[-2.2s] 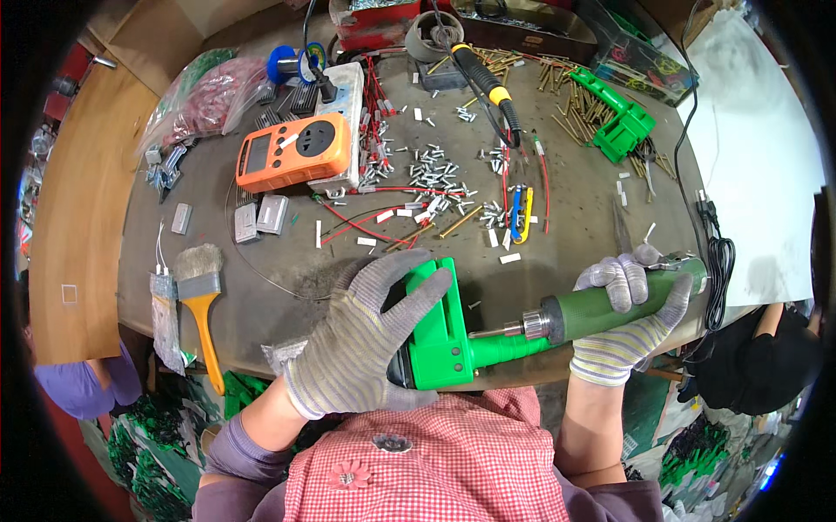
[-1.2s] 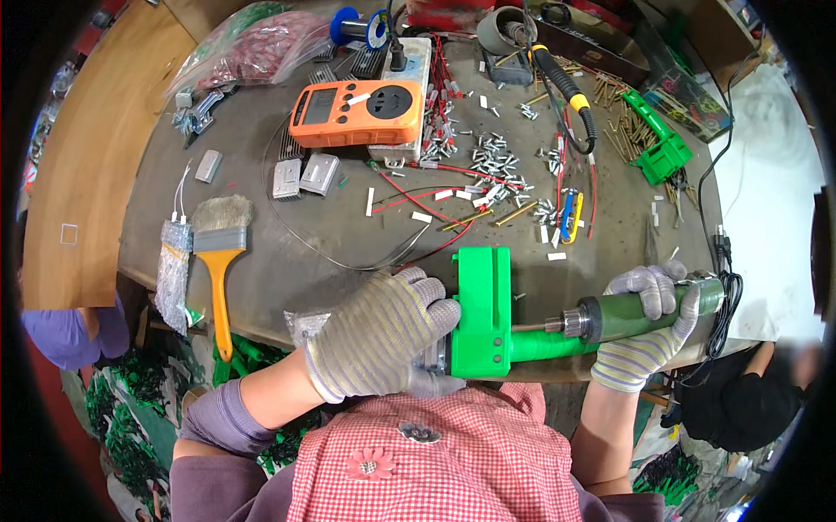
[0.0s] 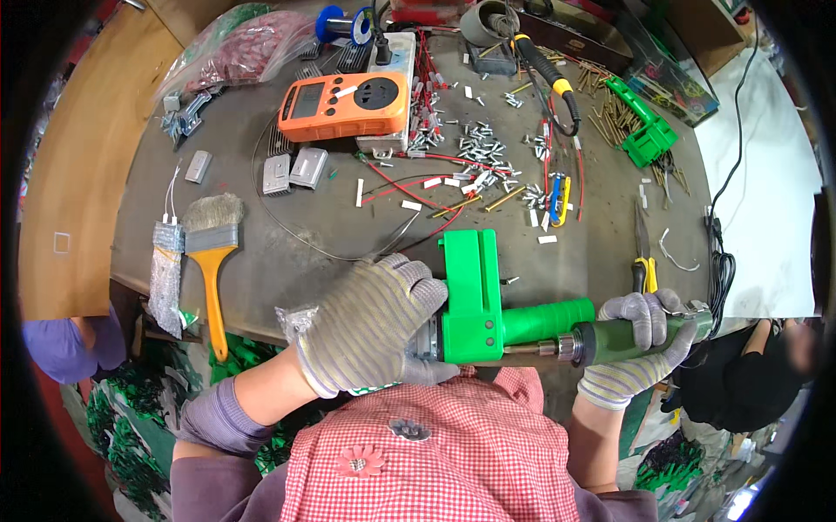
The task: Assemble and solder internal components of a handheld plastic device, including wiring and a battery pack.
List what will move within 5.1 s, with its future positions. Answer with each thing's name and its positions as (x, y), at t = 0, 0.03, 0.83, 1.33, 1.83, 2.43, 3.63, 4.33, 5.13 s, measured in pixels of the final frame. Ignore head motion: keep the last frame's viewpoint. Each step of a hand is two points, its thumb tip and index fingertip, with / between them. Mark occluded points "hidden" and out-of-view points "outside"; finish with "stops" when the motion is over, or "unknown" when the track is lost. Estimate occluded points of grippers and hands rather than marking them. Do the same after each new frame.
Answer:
green plastic housing with bubble-wrapped blade: (460, 326) (459, 326) (457, 324) (459, 325) (456, 319) (449, 328) (449, 328) (449, 328) (446, 368)
green electric screwdriver: (624, 337) (623, 336) (668, 311) (676, 195) (683, 237) stops
red and black lead wire: (580, 176) (580, 176) (580, 176) (580, 176) (576, 170) (580, 296) (492, 337) (563, 302) (517, 315)
red and black lead wire: hidden hidden hidden hidden hidden (465, 194) (450, 229) (504, 338) hidden
left hand: (448, 369)/(435, 300) (449, 369)/(435, 302) (447, 364)/(431, 295) (379, 354)/(377, 278) (395, 340)/(403, 310) (429, 154)/(425, 153) (450, 223)/(448, 226) (512, 331)/(465, 302) (460, 307)/(443, 298)
right hand: (697, 320)/(681, 305) (697, 320)/(680, 306) (721, 271)/(703, 256) (670, 208)/(682, 185) (589, 155)/(589, 151) (520, 313)/(520, 293) (487, 285)/(488, 274) (517, 320)/(531, 305) (498, 337)/(509, 324)

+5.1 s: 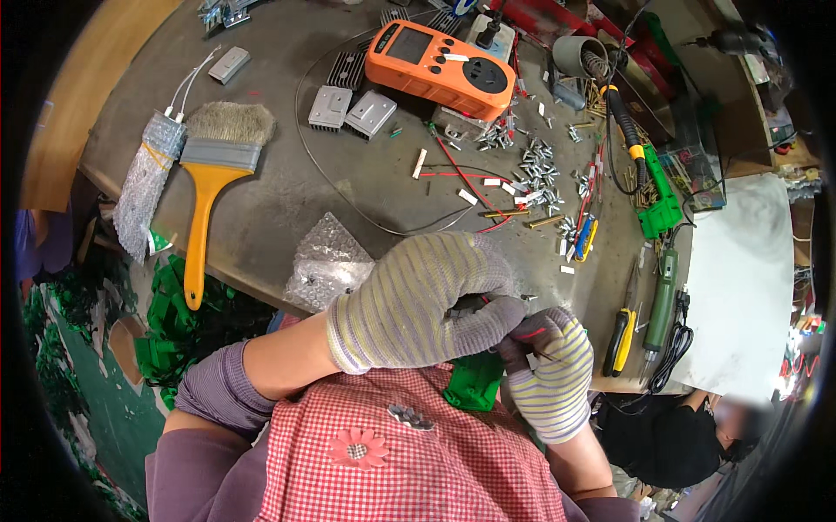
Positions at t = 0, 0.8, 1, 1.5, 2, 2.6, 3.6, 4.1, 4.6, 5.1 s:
green plastic housing with bubble-wrapped blade: (477, 372) (488, 351) (506, 369) (502, 362) (485, 353) (489, 343) (482, 373) stops
red and black lead wire: (533, 333) (526, 335) (556, 364) (546, 345) (535, 323) (507, 272) (506, 279) (483, 293) (491, 293) (493, 293)
red and black lead wire: hidden hidden (520, 399) (534, 400) (533, 307) (515, 265) (507, 318) (490, 304) (500, 292) (500, 289)
left hand: (504, 316)/(487, 302) (418, 320)/(458, 279) (427, 360)/(469, 318) (432, 361)/(469, 322) (410, 348)/(454, 297) (503, 293)/(508, 266) (489, 322)/(491, 305) (491, 287)/(492, 267) (488, 323)/(487, 305) (495, 322)/(491, 309)
right hand: (501, 347)/(519, 338) (499, 343)/(523, 291) (510, 375)/(520, 314) (512, 360)/(512, 314) (499, 345)/(503, 306) (547, 336)/(577, 309) (517, 312)/(523, 302) (474, 333)/(491, 323) (479, 332)/(500, 318) (481, 336)/(502, 322)

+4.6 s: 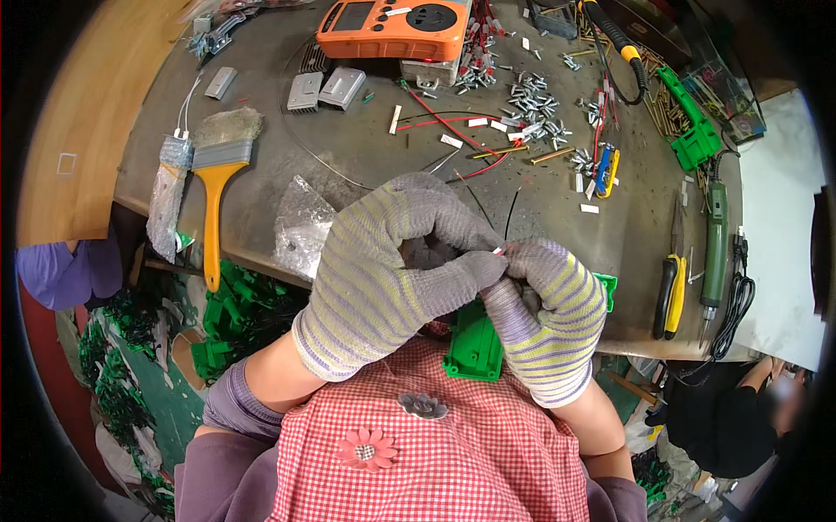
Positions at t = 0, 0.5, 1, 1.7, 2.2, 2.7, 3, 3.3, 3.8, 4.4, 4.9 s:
red and black lead wire: (504, 245) (506, 248) (521, 256) (523, 258) (528, 251) (526, 256) (530, 252) (526, 249) (528, 255) (521, 259) (496, 268)
red and black lead wire: (492, 235) (491, 233) (486, 231) (501, 285) (499, 260) (497, 239) (500, 233) (493, 229) (501, 238) (496, 235) (488, 239)
small white insulating sleeve: (589, 209) (589, 209) (589, 209) (589, 209) (589, 209) (589, 209) (588, 211) (582, 210) (563, 264) (528, 272) (512, 274)
left hand: (479, 271)/(473, 249) (488, 270)/(479, 254) (500, 276)/(490, 260) (509, 300)/(506, 283) (505, 304)/(497, 286) (495, 304)/(489, 284) (503, 289)/(491, 277) (497, 282)/(494, 266) (492, 282)/(484, 268) (494, 287)/(484, 268) (482, 290)/(477, 268)
right hand: (479, 285)/(499, 266) (482, 290)/(503, 271) (515, 281)/(532, 264) (552, 284)/(577, 269) (542, 303)/(552, 291) (534, 319)/(531, 316) (596, 216)/(605, 206) (586, 211)/(592, 197) (562, 275)/(569, 253) (543, 281)/(543, 262) (511, 288)/(513, 260)

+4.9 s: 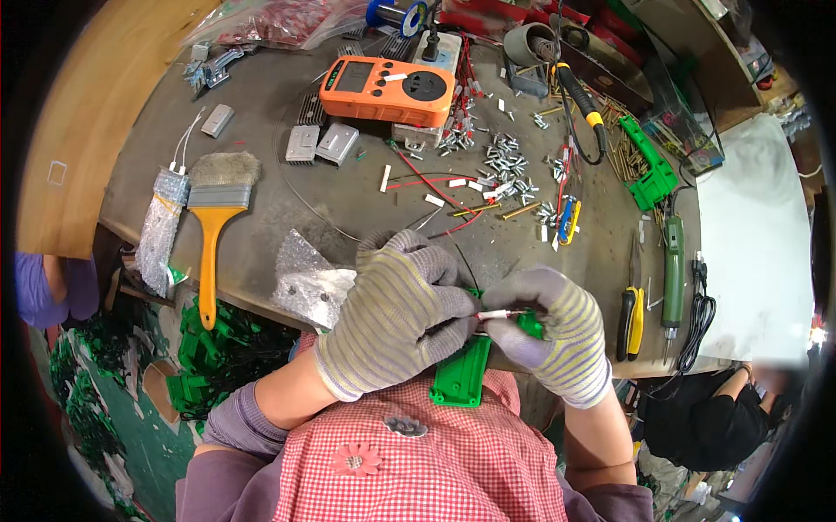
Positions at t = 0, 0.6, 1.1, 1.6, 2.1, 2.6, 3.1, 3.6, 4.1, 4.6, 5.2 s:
green plastic housing with bubble-wrapped blade: (466, 352) (466, 352) (479, 326) (462, 327) (478, 328) stops
black power cord: (699, 317) (699, 317) (726, 300) (735, 235) (683, 245) (688, 258) (782, 208) (618, 227) (621, 228) (633, 230) (631, 230)
red and black lead wire: (481, 311) (495, 310) (508, 307) stops
red and black lead wire: (475, 287) (476, 310) (481, 302) stops
small white insulating sleeve: (494, 315) (470, 306) (475, 313) stops
small white insulating sleeve: (384, 177) (384, 177) (384, 177) (384, 177) hidden hidden hidden hidden hidden (509, 307) hidden
left hand: (466, 329)/(461, 310) (430, 314)/(441, 300) (424, 336)/(432, 284) (416, 359)/(431, 277) (391, 167)/(381, 159) (366, 170)/(363, 158) (337, 212)/(330, 204) (380, 269)/(388, 261) (378, 272)/(382, 262) (503, 314)/(498, 295) (503, 346)/(512, 331)
right hand: (492, 326)/(494, 303) (613, 288)/(632, 274) (738, 321)/(741, 306) (758, 251)/(759, 239) (679, 290)/(691, 274) (703, 292)/(708, 287) (810, 206)/(806, 191) (644, 301)/(634, 280) (522, 289)/(525, 276) (568, 325)/(549, 320) (536, 353)/(536, 345)

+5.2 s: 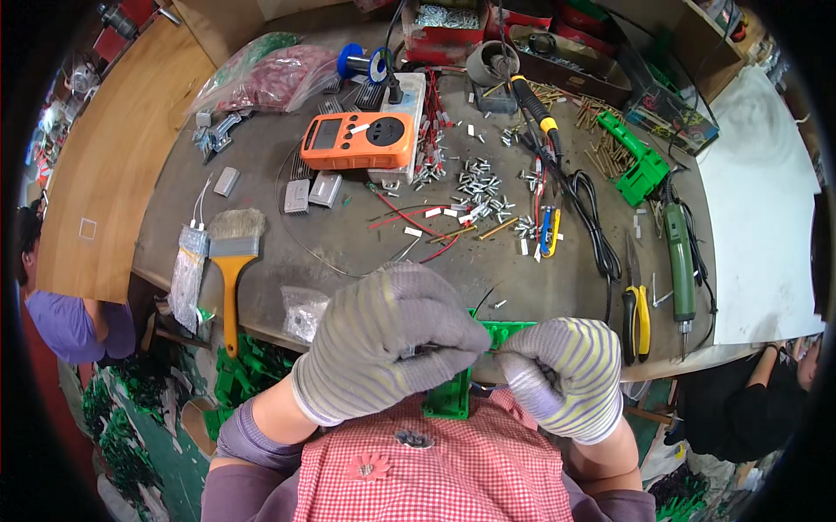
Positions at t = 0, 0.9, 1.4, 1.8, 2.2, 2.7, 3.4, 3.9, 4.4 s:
black power cord: (592, 228) (587, 233) (584, 231) (582, 237) (572, 248) (568, 242) (563, 235) (561, 239) (567, 235)
small white insulating sleeve: hidden (489, 352) (488, 314) hidden hidden hidden hidden hidden hidden
left hand: (467, 359)/(469, 344) (479, 370)/(503, 327) (387, 409)/(406, 388) (444, 363)/(442, 344) (443, 358)/(445, 331) (410, 347)/(413, 318) (448, 360)/(449, 344) (464, 379)/(456, 361) (468, 368)/(474, 348)
right hand: (503, 364)/(506, 356) (495, 366)/(508, 352) (520, 326)/(514, 312) (465, 300)/(471, 286) (442, 364)/(453, 343) (442, 358)/(453, 344) (461, 371)/(473, 350) (478, 369)/(483, 359) (495, 388)/(498, 365)

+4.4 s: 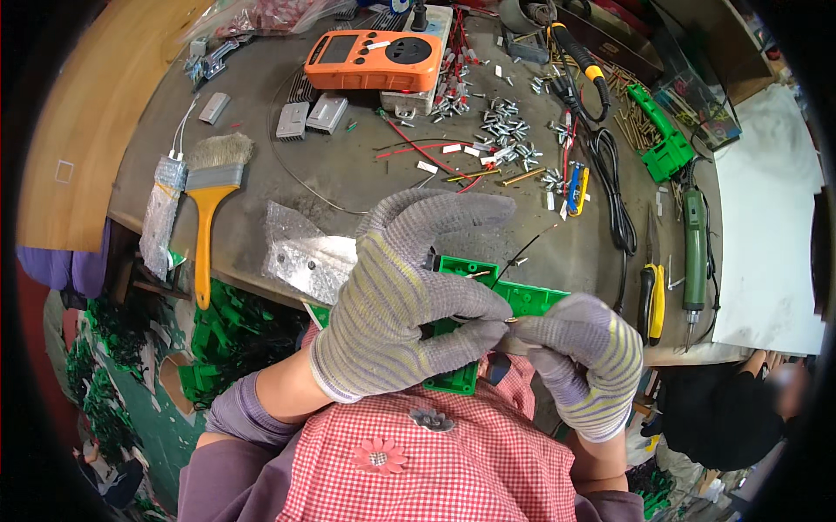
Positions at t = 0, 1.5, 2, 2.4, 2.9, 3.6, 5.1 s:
red and black lead wire: (464, 273) (464, 273) (464, 273) (464, 273) (464, 273) (511, 246) hidden
left hand: (485, 334)/(497, 310) (485, 362)/(483, 348) (490, 337)/(481, 321) (476, 339)/(475, 326) (496, 367)/(518, 286) (504, 255)/(520, 193) (537, 322)/(561, 247)
right hand: (516, 360)/(521, 332) (510, 357)/(511, 346) (510, 339)/(516, 329) (502, 354)/(521, 332) (510, 352)/(522, 323) (517, 362)/(518, 342) (566, 325)/(571, 304)

